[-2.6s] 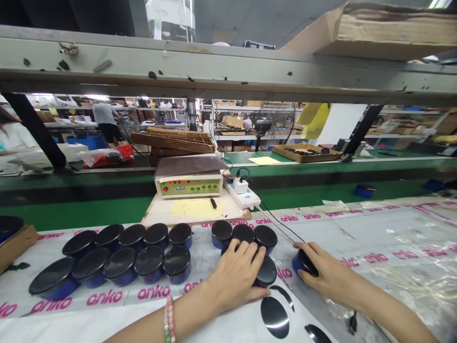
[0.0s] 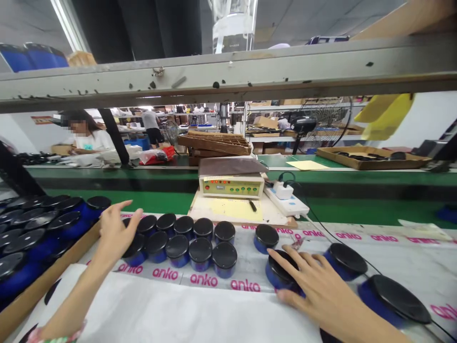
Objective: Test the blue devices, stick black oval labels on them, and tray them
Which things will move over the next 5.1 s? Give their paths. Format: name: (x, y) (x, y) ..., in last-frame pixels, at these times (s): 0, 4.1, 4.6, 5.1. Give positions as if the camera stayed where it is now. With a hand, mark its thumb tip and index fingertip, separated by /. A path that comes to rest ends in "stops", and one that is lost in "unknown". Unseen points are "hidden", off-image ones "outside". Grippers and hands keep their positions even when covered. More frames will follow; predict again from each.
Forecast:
blue round device with black top: (283, 271) (318, 264) stops
black oval label: hidden outside (295, 308) (265, 257)
white label backing sheet: (171, 313) (214, 325) (163, 320) (163, 320)
right hand: (280, 290)/(270, 252) (326, 302)/(316, 301) unknown

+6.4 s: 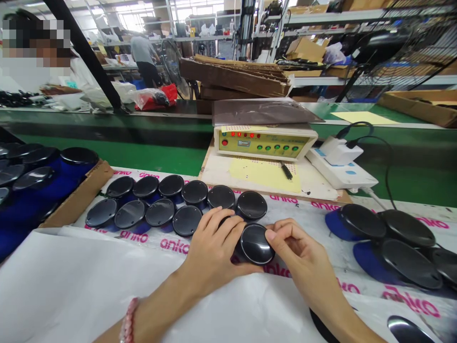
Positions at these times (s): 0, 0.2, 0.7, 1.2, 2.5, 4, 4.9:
blue round device with black top: (355, 223) (355, 223) (355, 223) (355, 223) (355, 223) (358, 223) (295, 246)
blue round device with black top: (444, 267) (444, 267) (444, 267) hidden outside (285, 214) (285, 214)
left hand: (265, 264)/(249, 227) (263, 259)/(250, 228) (265, 260)/(250, 229) (264, 258)/(260, 220) outside outside outside
right hand: (269, 230)/(275, 247) (267, 230)/(276, 247) (272, 236)/(279, 250) (365, 204)/(363, 219) outside (365, 226)/(360, 203) (289, 259)/(279, 236)

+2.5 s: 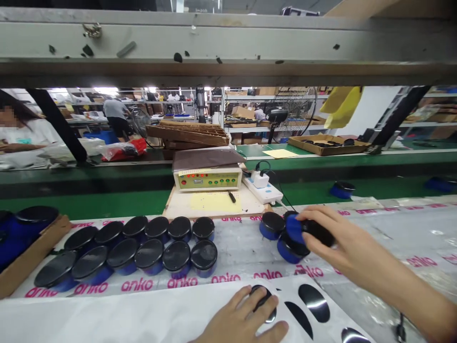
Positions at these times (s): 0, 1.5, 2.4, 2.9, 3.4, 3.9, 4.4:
blue round device with black top: (271, 225) (271, 224) (232, 251) (230, 257) stops
blue round device with black top: (308, 232) (225, 229) stops
black oval label: (264, 301) (264, 301) (264, 301) (264, 301) (261, 311) (283, 286) (232, 253)
left hand: (275, 337)/(285, 322) (276, 334)/(284, 322) (277, 332)/(287, 321) (264, 323)/(269, 297) outside/(248, 274) outside/(253, 278) (258, 314)/(253, 300)
right hand: (301, 233)/(293, 223) (268, 224)/(266, 211) (221, 257)/(218, 245) (233, 228)/(232, 220) (274, 320)/(250, 311) (288, 284)/(295, 294) (237, 238)/(247, 253)

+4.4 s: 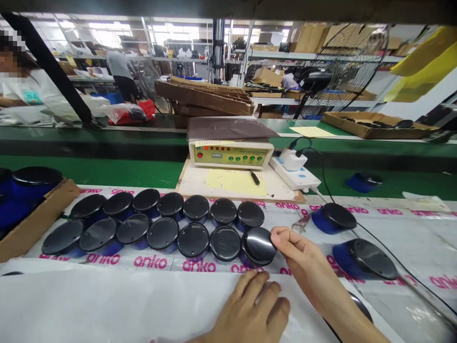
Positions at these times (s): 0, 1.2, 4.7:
left hand: (292, 319)/(283, 300) (281, 307)/(282, 295) outside
right hand: (272, 233)/(282, 250) (266, 234)/(278, 250) (349, 252)/(344, 239)

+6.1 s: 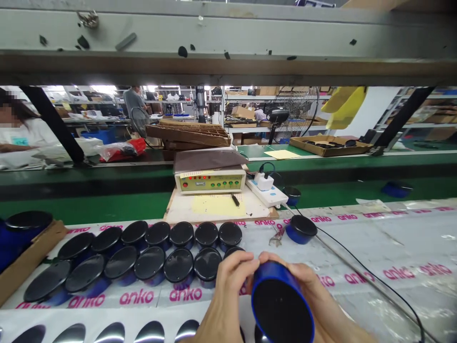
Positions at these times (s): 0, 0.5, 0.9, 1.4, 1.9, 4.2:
blue round device with black top: (281, 303) (258, 307) (260, 302) (262, 298) (265, 302) outside
left hand: outside/(254, 263) (265, 325)/(261, 276) unknown
right hand: (284, 262)/(263, 258) (247, 212)/(229, 222) (224, 208)/(222, 203) (230, 206)/(228, 203) (231, 204)/(229, 200) (102, 251)/(98, 237)

